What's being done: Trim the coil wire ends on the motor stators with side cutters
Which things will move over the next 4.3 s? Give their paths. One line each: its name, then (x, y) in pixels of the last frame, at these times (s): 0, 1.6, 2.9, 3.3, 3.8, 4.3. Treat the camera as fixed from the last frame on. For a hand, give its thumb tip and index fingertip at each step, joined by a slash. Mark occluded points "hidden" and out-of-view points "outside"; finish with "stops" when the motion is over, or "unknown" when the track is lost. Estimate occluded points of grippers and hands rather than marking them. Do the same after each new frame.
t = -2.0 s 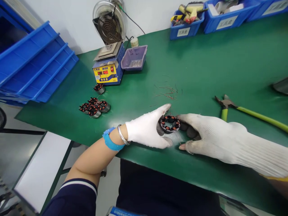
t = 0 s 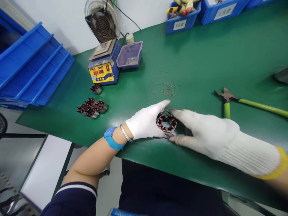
copper-wound motor stator: (166, 122) (169, 126) (165, 125) (171, 118) (173, 126) (169, 127)
left hand: (171, 135)/(171, 101) (172, 126)/(171, 124) (179, 133)/(169, 102) (177, 122)/(176, 111) (166, 97)/(170, 122) (183, 142)/(180, 125)
right hand: (172, 133)/(171, 113) (176, 125)/(187, 130) (170, 124)/(181, 132) (178, 123)/(184, 129) (191, 126)/(203, 137) (184, 131)/(192, 138)

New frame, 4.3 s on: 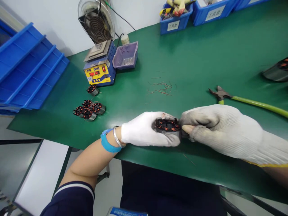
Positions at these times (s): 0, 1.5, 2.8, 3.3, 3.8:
green-handled side cutters: (226, 97) hidden (201, 85) (177, 120) (174, 122)
copper-wound motor stator: (167, 127) (152, 117) (148, 109) (153, 109) (155, 109)
left hand: (182, 140)/(178, 124) (161, 127)/(157, 108) (155, 108)/(155, 110) (155, 108)/(157, 110) (156, 109)/(158, 111)

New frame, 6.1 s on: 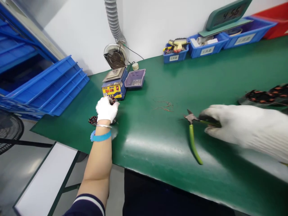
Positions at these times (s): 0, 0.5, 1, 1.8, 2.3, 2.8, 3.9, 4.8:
copper-wound motor stator: (111, 101) (166, 137) (169, 137) (170, 142) (168, 138) (168, 138) stops
left hand: (118, 103)/(114, 103) (174, 149)/(165, 130) (171, 147)/(168, 122) (177, 159)/(169, 115) (175, 152)/(166, 112) (174, 151)/(165, 112) (172, 151)/(168, 117) (174, 143)/(172, 137)

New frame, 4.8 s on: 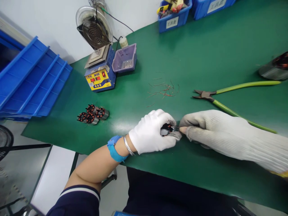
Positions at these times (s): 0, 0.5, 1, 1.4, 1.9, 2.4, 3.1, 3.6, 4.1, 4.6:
copper-wound motor stator: (168, 128) (169, 132) (170, 131) (169, 129) (169, 131) (170, 131) (167, 131) (174, 128) (180, 129) (174, 126)
left hand: (178, 134)/(174, 127) (171, 129)/(172, 129) (175, 130)/(172, 127) (172, 133)/(173, 125) (171, 132)/(173, 127) (171, 130)/(173, 131) (183, 153)/(177, 109) (178, 127)/(174, 121) (178, 134)/(158, 130) (188, 130)/(186, 117)
right hand: (178, 128)/(192, 136) (180, 122)/(190, 131) (176, 121)/(186, 129) (180, 122)/(188, 128) (180, 119)/(197, 126) (183, 117)/(184, 118) (169, 133)/(185, 139) (179, 128)/(191, 134) (189, 127)/(204, 134) (185, 123)/(195, 132)

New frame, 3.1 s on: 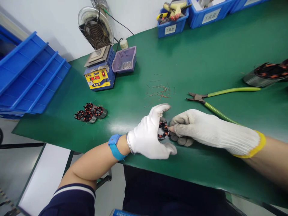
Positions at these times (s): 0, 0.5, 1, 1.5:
copper-wound motor stator: (162, 130) (168, 126) (174, 127) (168, 123)
left hand: (177, 150)/(172, 108) (172, 125)/(169, 120) (172, 130)/(154, 127) (181, 128)/(179, 114)
right hand: (164, 131)/(179, 137) (173, 125)/(184, 132) (181, 123)/(195, 131) (178, 120)/(187, 130)

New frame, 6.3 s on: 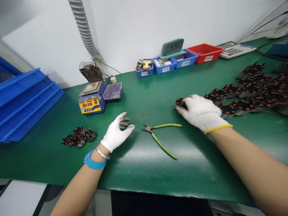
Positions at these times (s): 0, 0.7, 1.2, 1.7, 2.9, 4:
copper-wound motor stator: (182, 105) (200, 100) stops
copper-wound motor stator: (90, 136) (90, 136) (108, 140) (128, 146) (145, 142) (143, 146)
left hand: (133, 125)/(125, 113) (134, 125)/(128, 114) (113, 126)/(101, 124) (126, 152)/(126, 143) (149, 148)/(138, 139) (144, 153)/(142, 140)

